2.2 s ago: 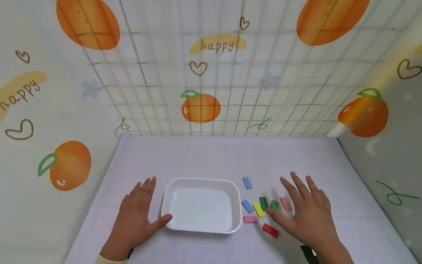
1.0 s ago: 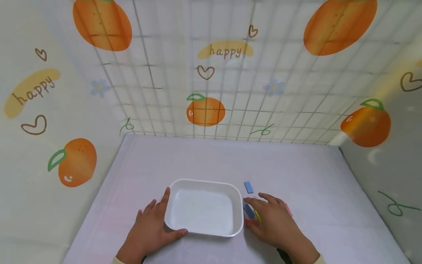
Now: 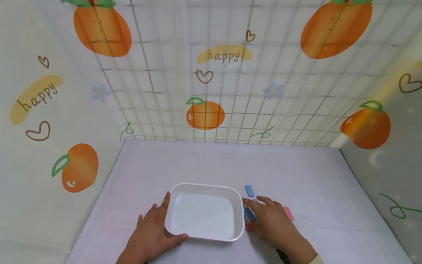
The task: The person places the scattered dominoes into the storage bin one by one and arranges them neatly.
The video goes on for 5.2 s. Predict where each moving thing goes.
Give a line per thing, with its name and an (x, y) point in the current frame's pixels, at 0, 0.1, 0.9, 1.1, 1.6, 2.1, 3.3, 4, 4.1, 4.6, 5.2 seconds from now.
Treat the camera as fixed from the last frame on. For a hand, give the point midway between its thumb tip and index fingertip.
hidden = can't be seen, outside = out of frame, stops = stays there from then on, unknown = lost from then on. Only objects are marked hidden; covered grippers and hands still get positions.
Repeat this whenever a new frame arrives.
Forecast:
blue domino: (250, 214) (250, 214) (250, 215) (250, 215) (249, 216) (249, 215) (251, 201) (237, 187) (233, 186) (211, 184) (180, 194)
right hand: (257, 208) (257, 209) (260, 209) (260, 209) (259, 209) (259, 204) (261, 191) (248, 179) (244, 179) (223, 178) (195, 189)

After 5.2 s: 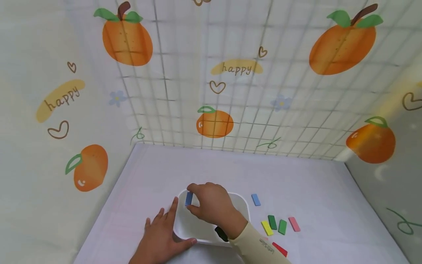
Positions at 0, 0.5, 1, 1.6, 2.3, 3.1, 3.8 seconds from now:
blue domino: (189, 199) (187, 206) (189, 209) stops
right hand: (203, 195) (200, 201) (204, 205) (204, 204) (211, 206) (262, 211) (275, 221)

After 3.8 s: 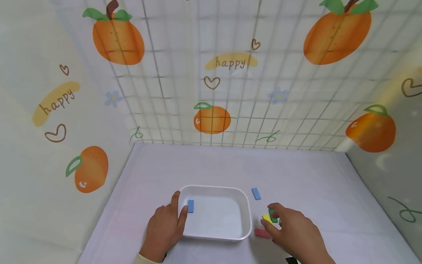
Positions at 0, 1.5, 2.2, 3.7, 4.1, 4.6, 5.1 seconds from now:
right hand: (274, 213) (270, 224) (265, 223) (266, 226) (267, 229) (265, 232) (263, 230)

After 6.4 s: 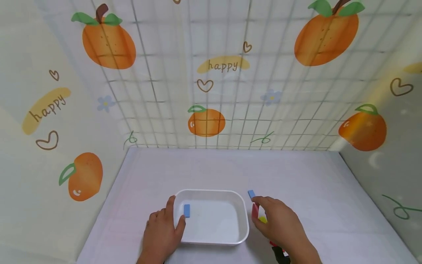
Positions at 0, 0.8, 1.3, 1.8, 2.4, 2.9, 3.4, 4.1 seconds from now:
pink domino: (255, 211) (227, 198) (205, 196) (196, 191) (194, 201) (195, 206) (195, 209) (193, 210)
right hand: (264, 206) (237, 194) (215, 193) (207, 187) (205, 195) (206, 199) stops

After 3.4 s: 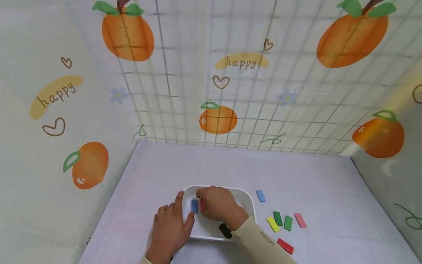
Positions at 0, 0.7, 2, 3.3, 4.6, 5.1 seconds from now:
right hand: (214, 198) (214, 199) (227, 197) (289, 207) (290, 217) (290, 217)

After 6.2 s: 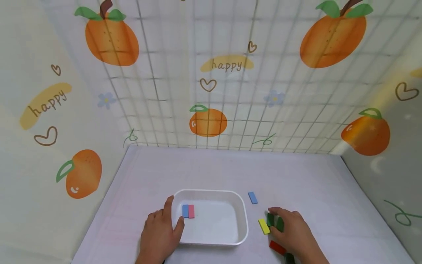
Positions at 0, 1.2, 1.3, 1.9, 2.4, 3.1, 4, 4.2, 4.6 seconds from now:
dark green domino: (270, 220) (254, 205) (251, 206) (227, 197) (205, 189) (193, 195) (194, 203) (196, 206) (196, 211)
right hand: (280, 216) (266, 202) (263, 202) (239, 194) (217, 186) (206, 191) (208, 199) (209, 200) (210, 204)

